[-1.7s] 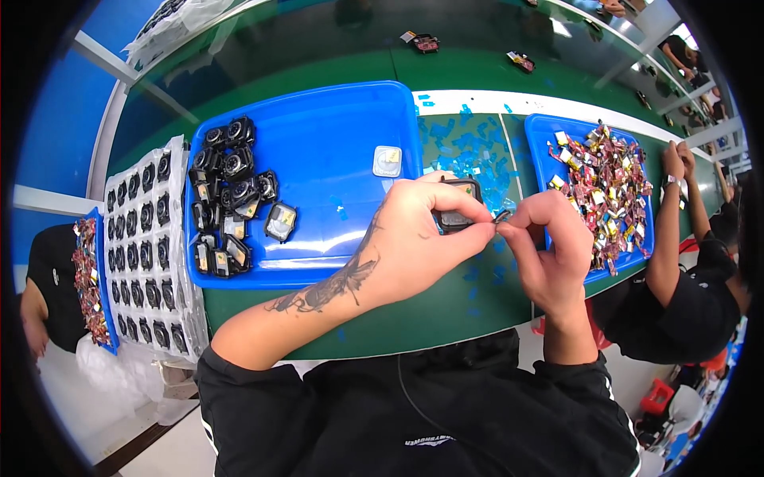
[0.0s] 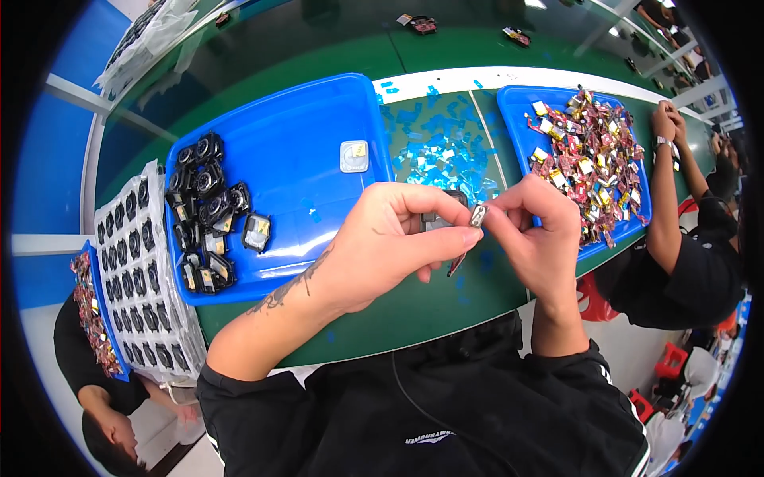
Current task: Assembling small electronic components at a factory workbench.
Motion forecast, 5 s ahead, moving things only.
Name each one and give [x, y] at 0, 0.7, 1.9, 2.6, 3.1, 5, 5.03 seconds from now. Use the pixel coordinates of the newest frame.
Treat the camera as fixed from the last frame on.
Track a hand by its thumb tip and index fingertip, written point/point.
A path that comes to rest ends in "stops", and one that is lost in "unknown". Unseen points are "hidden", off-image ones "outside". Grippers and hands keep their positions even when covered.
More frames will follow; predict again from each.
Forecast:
black plastic camera housing: [444, 209] [463, 227] [457, 179] [468, 189] [464, 174] [421, 29] [422, 25]
red circuit board with wired battery: [470, 235] [480, 259] [458, 216] [477, 239] [484, 223] [402, 41] [405, 37]
left hand: [466, 237]/[470, 231] [475, 261]/[486, 253] [448, 216]/[459, 153] [455, 226]/[467, 165] [445, 218]/[472, 175] unknown
right hand: [493, 212]/[491, 197] [495, 255]/[494, 235] [465, 202]/[469, 191] [467, 204]/[500, 195] [491, 228]/[497, 208] [401, 41]/[410, 22] [402, 44]/[413, 25]

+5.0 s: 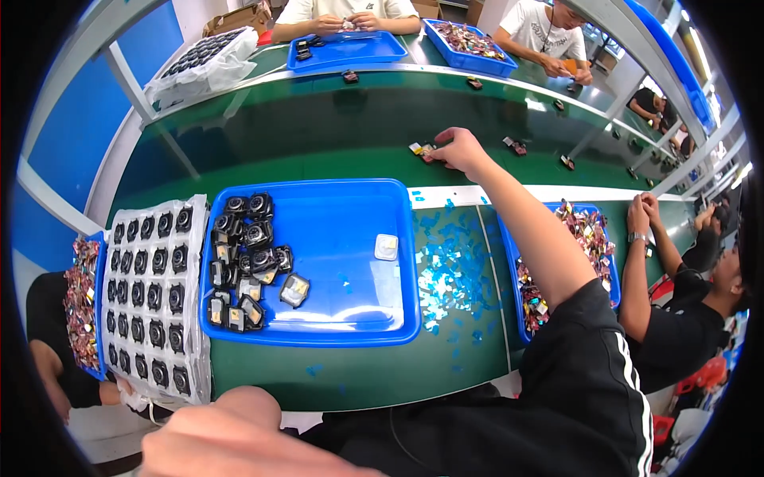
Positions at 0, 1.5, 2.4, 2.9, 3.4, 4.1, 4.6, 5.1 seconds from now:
black plastic camera housing: [441, 143] [481, 166] stops
red circuit board with wired battery: [425, 151] [476, 162] stops
black plastic camera housing: [295, 290] [413, 265] [442, 267] [444, 297] [440, 302] [419, 270] [443, 260] [463, 263]
red circuit board with wired battery: hidden hidden [478, 297] [470, 298] [470, 301] [466, 281] [462, 298] [467, 288]
left hand: outside [445, 259]/[447, 256] [466, 311]/[463, 298] [451, 293]/[451, 292] [453, 301]/[456, 296] [456, 289]/[456, 282] [452, 282]/[440, 218] [451, 285]/[462, 242]
right hand: [423, 158]/[433, 140] [517, 258]/[520, 255] [482, 298]/[485, 290] [477, 291]/[471, 293] [469, 264]/[467, 262] [469, 286]/[470, 272] [464, 279]/[466, 268] [473, 277]/[477, 268]

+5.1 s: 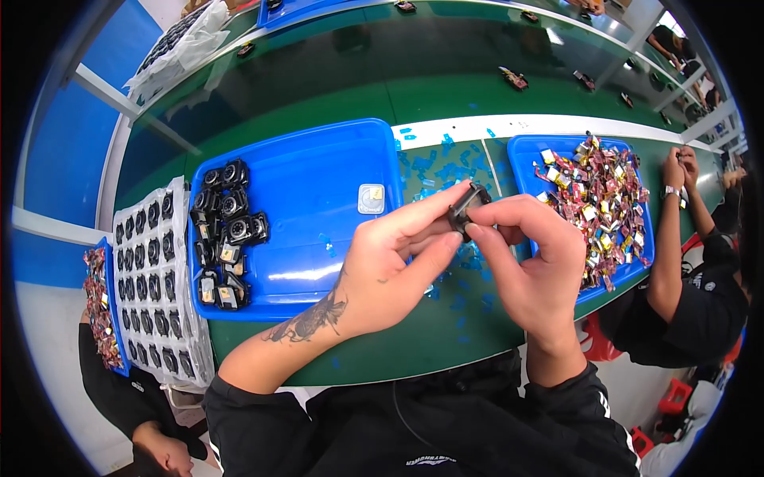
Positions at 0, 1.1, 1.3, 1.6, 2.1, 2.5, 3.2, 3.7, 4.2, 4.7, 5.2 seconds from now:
black plastic camera housing: [469, 207] [486, 225] [477, 199] [471, 205] [475, 235] [473, 251] [484, 233] [481, 239] [434, 80] [457, 73] [457, 73]
red circuit board with wired battery: [469, 242] [472, 263] [463, 243] [487, 244] [486, 269] [492, 274] [483, 258] [480, 255] [425, 87] [454, 66] [454, 66]
black plastic camera housing: hidden hidden hidden hidden hidden hidden hidden hidden hidden [269, 221] [418, 182]
left hand: [448, 238]/[462, 182] [453, 244]/[468, 197] [437, 223]/[437, 161] [438, 235]/[471, 209] [443, 261]/[467, 240] [452, 280]/[461, 269] [465, 268]/[486, 233] [464, 259]/[477, 202] [305, 203]/[295, 169] [262, 235]/[253, 224] [428, 187]/[428, 174]
right hand: [478, 227]/[481, 216] [471, 241]/[500, 216] [445, 265]/[465, 226] [476, 248]/[487, 234] [487, 277]/[494, 258] [498, 267]/[503, 266] [483, 265]/[494, 261] [477, 256]/[496, 227] [447, 93]/[446, 70] [494, 65]/[497, 62] [558, 176]/[567, 168]

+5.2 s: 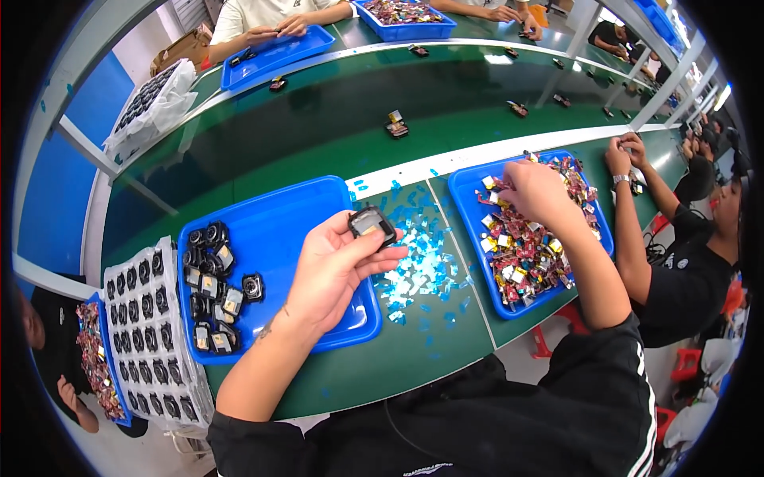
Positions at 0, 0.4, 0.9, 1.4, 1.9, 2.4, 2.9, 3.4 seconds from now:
black plastic camera housing: [371, 227] [368, 234] [385, 219] [380, 227] [375, 236] [368, 246] [390, 235] [404, 244]
red circuit board with wired battery: hidden hidden hidden hidden hidden [415, 268] [430, 288] [416, 281]
left hand: [379, 229]/[379, 219] [381, 238]/[375, 220] [405, 228]/[397, 206] [465, 233]/[466, 213] [461, 223]/[449, 218] [409, 256]/[411, 250] [387, 251]/[375, 197] [405, 272]/[404, 218]
right hand: [505, 197]/[513, 188] [525, 204]/[529, 199] [516, 208]/[518, 203] [474, 206]/[474, 199] [476, 195]/[468, 184] [438, 245]/[431, 217] [420, 258]/[406, 239] [412, 261]/[415, 256]

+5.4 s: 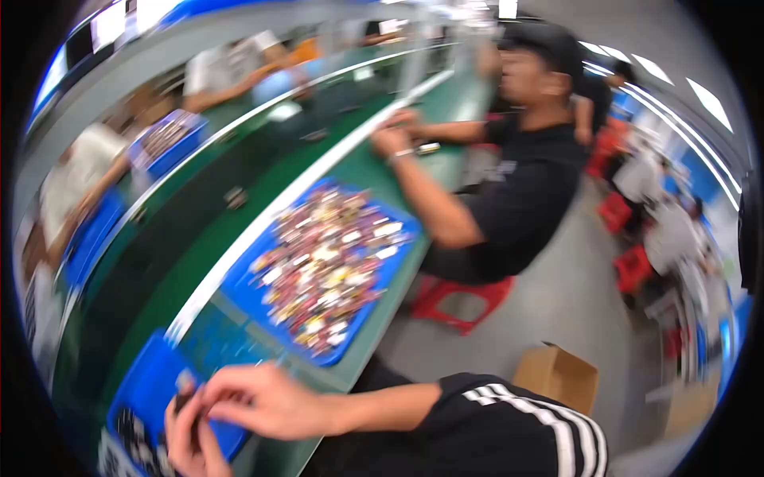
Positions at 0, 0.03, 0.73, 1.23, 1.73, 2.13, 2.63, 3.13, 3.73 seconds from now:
black plastic camera housing: [185, 403] [182, 407] [193, 370] [169, 375] [172, 380] [163, 294] [166, 276] stops
red circuit board with wired battery: hidden hidden [196, 372] [175, 379] [175, 389] [161, 301] [162, 279] stops
black plastic camera housing: [169, 417] [169, 417] [169, 417] [169, 417] [169, 417] [171, 401] [175, 377] [183, 344] [190, 348]
left hand: [207, 422]/[197, 398] [209, 415]/[201, 390] [249, 368]/[255, 360] [236, 371]/[217, 333] [233, 372]/[214, 338] [176, 409]/[155, 394] [174, 409]/[166, 400] [182, 341]/[186, 327] [200, 350]/[203, 329]
right hand: [218, 414]/[213, 405] [219, 407]/[217, 398] [254, 355]/[250, 346] [242, 357]/[237, 334] [241, 361]/[228, 330] [204, 270]/[197, 246] [225, 225]/[228, 213] [304, 232]/[305, 230] [317, 237]/[318, 232]

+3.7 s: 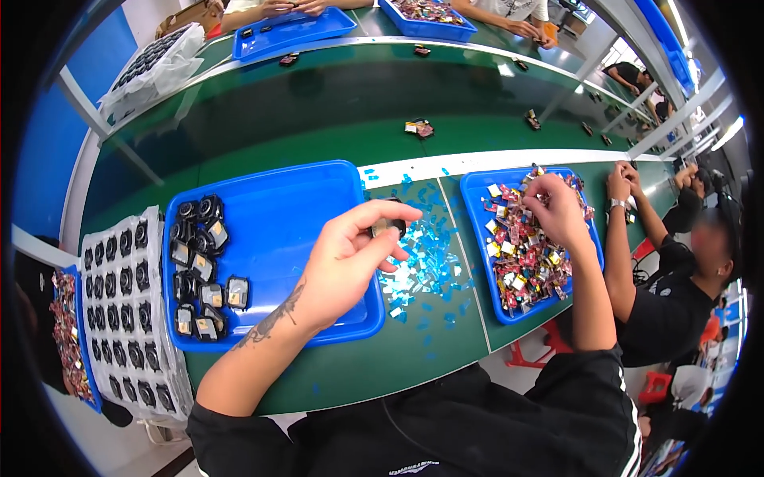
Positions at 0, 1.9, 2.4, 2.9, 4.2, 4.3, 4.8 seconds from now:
black plastic camera housing: [389, 224] [393, 219] [385, 215] [421, 262] [402, 235] [397, 230] [367, 234]
red circuit board with wired battery: hidden [419, 259] [450, 235] [445, 285] [430, 265] [449, 266] [451, 278]
left hand: [397, 233]/[412, 212] [408, 240]/[418, 243] [401, 239]/[410, 244] [439, 292]/[442, 289] [388, 231]/[387, 201] [379, 221]/[379, 200] [361, 230]/[374, 218]
right hand: [531, 200]/[536, 197] [434, 271]/[426, 265] [479, 259]/[474, 245] [452, 284]/[442, 253] [463, 239]/[466, 228] [462, 247]/[461, 235] [401, 266]/[403, 259]

